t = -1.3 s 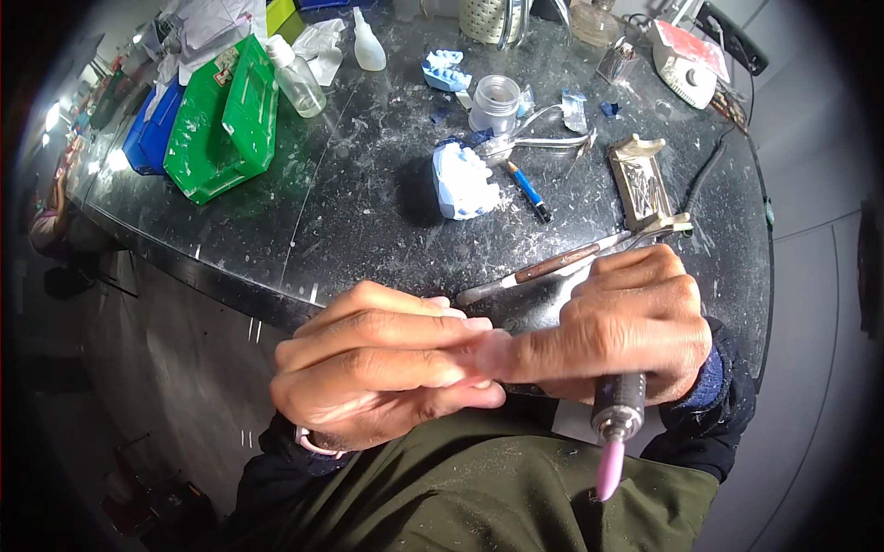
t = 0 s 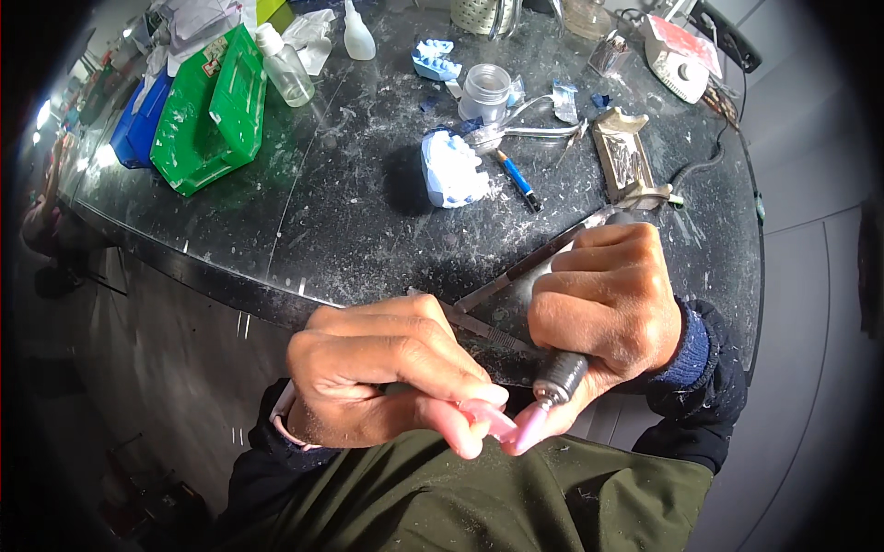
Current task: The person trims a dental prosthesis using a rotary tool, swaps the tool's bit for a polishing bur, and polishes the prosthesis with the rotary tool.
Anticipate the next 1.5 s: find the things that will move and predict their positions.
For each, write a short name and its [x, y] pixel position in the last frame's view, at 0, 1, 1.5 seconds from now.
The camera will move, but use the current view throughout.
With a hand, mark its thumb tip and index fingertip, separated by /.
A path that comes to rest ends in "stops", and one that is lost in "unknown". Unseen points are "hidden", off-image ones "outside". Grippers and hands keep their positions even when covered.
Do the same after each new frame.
black rotary handpiece with pink bur: [568, 362] [576, 343] [568, 339]
pink dental prosthesis: [490, 418] [475, 357] [479, 354]
left hand: [490, 446]/[486, 392] [457, 386]/[451, 324] [472, 386]/[454, 349]
right hand: [519, 443]/[575, 329] [480, 396]/[591, 320] [476, 401]/[581, 320]

